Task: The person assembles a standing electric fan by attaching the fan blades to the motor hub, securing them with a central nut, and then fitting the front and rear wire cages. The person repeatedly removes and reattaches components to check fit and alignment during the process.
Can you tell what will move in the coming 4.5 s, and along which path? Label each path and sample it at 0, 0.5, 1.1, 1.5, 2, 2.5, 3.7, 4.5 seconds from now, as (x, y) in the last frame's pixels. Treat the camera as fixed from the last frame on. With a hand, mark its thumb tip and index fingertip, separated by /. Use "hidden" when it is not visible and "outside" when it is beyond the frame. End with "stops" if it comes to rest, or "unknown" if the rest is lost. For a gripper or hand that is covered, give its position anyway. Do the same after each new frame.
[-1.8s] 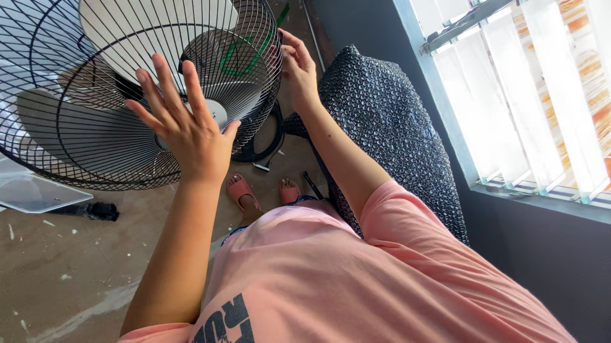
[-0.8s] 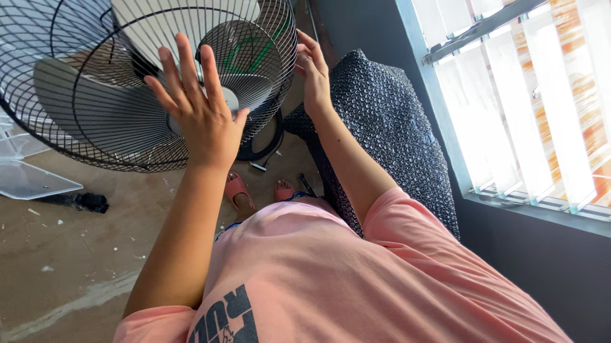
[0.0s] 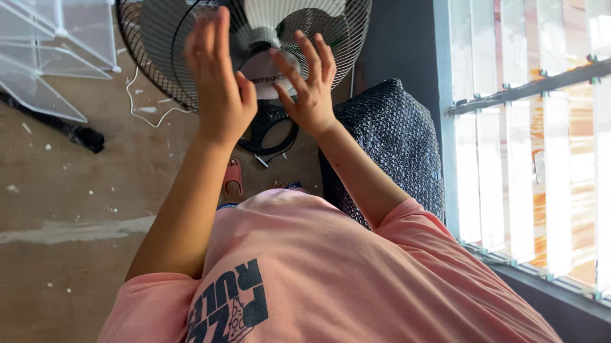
front wire fan grille with logo badge: (256, 43) (236, 44) (247, 52) (264, 55) (250, 49) (247, 50) (247, 55) (235, 52)
black standing fan with rear cage: (243, 19) (217, 27) (220, 42) (235, 47) (221, 40) (219, 42) (250, 45) (238, 41)
left hand: (236, 73)/(219, 25) (187, 87)/(88, 56) (151, 85)/(147, 72) (186, 102)/(206, 103) (177, 94)/(198, 94) (174, 92)/(191, 90) (197, 103)/(204, 104) (240, 116)/(238, 108)
right hand: (275, 81)/(275, 54) (252, 81)/(250, 50) (215, 95)/(210, 65) (204, 94)/(210, 64) (202, 85)/(193, 49) (207, 88)/(195, 47) (329, 102)/(331, 92) (324, 92)/(322, 93)

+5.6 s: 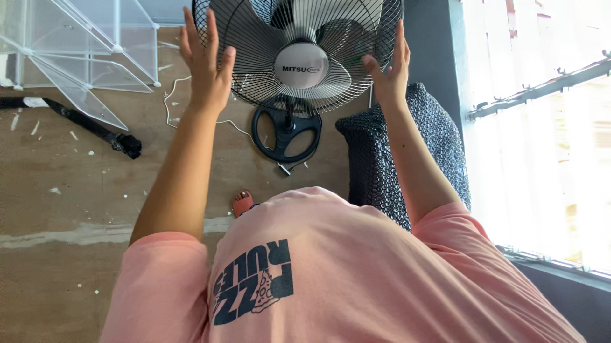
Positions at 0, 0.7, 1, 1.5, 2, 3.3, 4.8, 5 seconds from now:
front wire fan grille with logo badge: (300, 43) (291, 40) (284, 34) (273, 39) (275, 56) (284, 73) (281, 74) (285, 70)
black standing fan with rear cage: (294, 19) (274, 11) (265, 10) (255, 11) (244, 21) (251, 48) (255, 42) (261, 36)
left hand: (233, 50)/(212, 20) (219, 44)/(200, 14) (210, 47)/(190, 16) (187, 50)/(172, 22) (159, 36)/(154, 37) (192, 51)/(188, 49) (183, 45)/(180, 43) (166, 30)/(143, 3)
right hand: (363, 59)/(400, 24) (358, 50)/(390, 22) (353, 49)/(386, 22) (345, 56)/(379, 29) (351, 68)/(383, 46) (190, 43)/(198, 30) (336, 19)/outside (327, 16)/outside

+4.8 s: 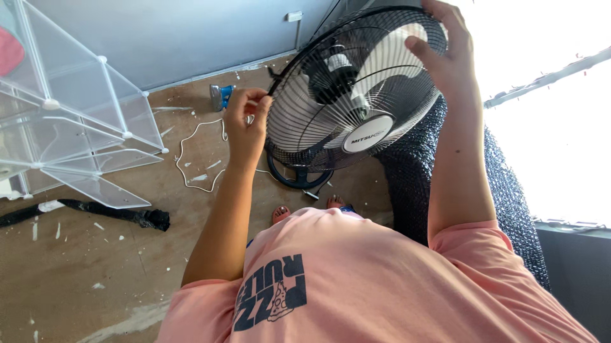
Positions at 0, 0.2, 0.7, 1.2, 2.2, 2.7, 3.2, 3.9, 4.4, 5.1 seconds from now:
front wire fan grille with logo badge: (361, 100) (358, 96) (350, 101) (347, 101) (348, 102) (356, 101) (345, 96) (341, 98) (329, 102) (324, 98)
black standing fan with rear cage: (332, 78) (332, 72) (334, 78) (340, 85) (343, 84) (352, 85) (342, 81) (342, 86) (337, 90) (327, 88)
left hand: (268, 97)/(264, 96) (261, 88)/(239, 72) (406, 89)/outside (390, 86)/(371, 1) (393, 87)/(379, 4) (395, 86)/(380, 6) (395, 83)/outside (442, 115)/(489, 45) (407, 101)/(427, 67) (401, 103)/(430, 63)
right hand: (403, 41)/(424, 1) (395, 40)/(418, 1) (388, 32)/(397, 1) outside/(387, 3) outside/(412, 1) (485, 3)/outside (419, 120)/(428, 82) (414, 120)/(423, 96) (418, 119)/(421, 98) (416, 98)/(410, 101)

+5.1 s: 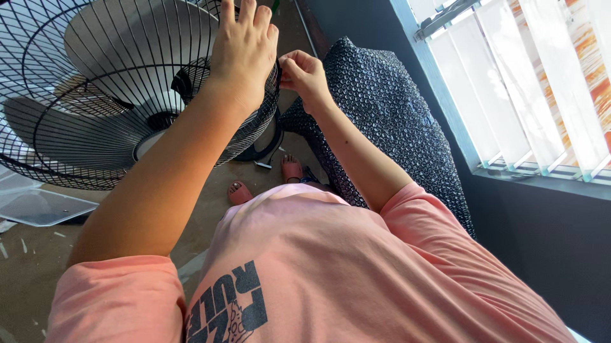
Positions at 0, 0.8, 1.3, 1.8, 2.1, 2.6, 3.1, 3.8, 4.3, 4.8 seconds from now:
front wire fan grille with logo badge: (143, 95) (136, 105) (146, 117) (144, 124) (139, 128) (173, 102) (65, 122) (86, 99) (145, 68) (249, 25)
black standing fan with rear cage: (143, 81) (134, 89) (136, 95) (130, 100) (137, 97) (136, 71) (76, 81) (96, 66) (164, 170) (164, 170)
left hand: (246, 78)/(261, 18) (259, 45)/(263, 11) (281, 49)/(289, 14) (224, 110)/(228, 96) (219, 113)/(225, 95) (131, 162)/(78, 149) (96, 184)/outside (102, 167)/outside (135, 139)/(37, 123) (182, 98)/(78, 47)
right hand: (284, 59)/(280, 63) (275, 112)/(278, 74) (270, 106)/(278, 71) (268, 93)/(271, 59) (272, 93)/(275, 64) (268, 95)/(267, 73) (252, 101)/(257, 65) (264, 92)/(270, 54) (303, 73)/(311, 35) (377, 77)/(401, 36)

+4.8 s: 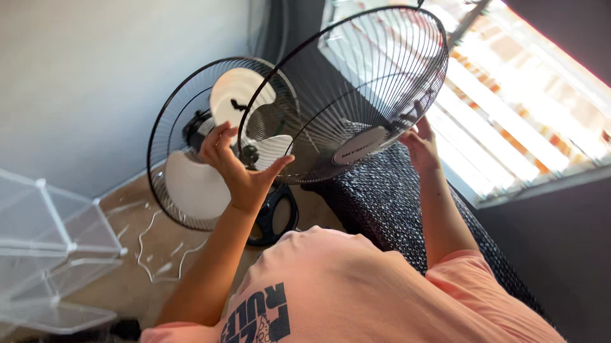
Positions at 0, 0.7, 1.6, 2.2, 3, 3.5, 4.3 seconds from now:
front wire fan grille with logo badge: (348, 103) (439, 242) (527, 292) (513, 291) (508, 284) stops
left hand: (291, 155)/(233, 130) (354, 218)/(335, 177) (397, 206)/(406, 200) (395, 216)/(400, 208) (402, 227)/(416, 212) (399, 231)/(415, 216) (327, 230)/(335, 212)
right hand: (406, 133)/(415, 105) (463, 256)/(511, 247) outside/(548, 334) outside (469, 291)/(482, 276) (425, 254)/(430, 238) (337, 210)/(338, 199)

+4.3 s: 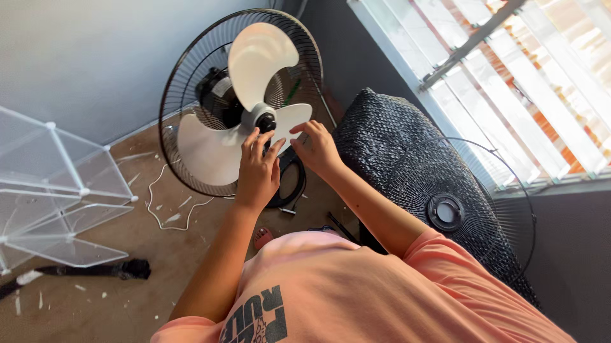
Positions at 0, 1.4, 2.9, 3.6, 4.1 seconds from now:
white three-blade fan propeller: (260, 119) (267, 124) (269, 129) stops
black blade nut: (267, 123) (278, 133) stops
left hand: (276, 159)/(283, 139) (270, 147)/(259, 104) stops
right hand: (293, 144)/(294, 132) (278, 134)/(291, 135) (297, 127)/(286, 153) (296, 129)/(288, 148) (295, 147)/(289, 131)

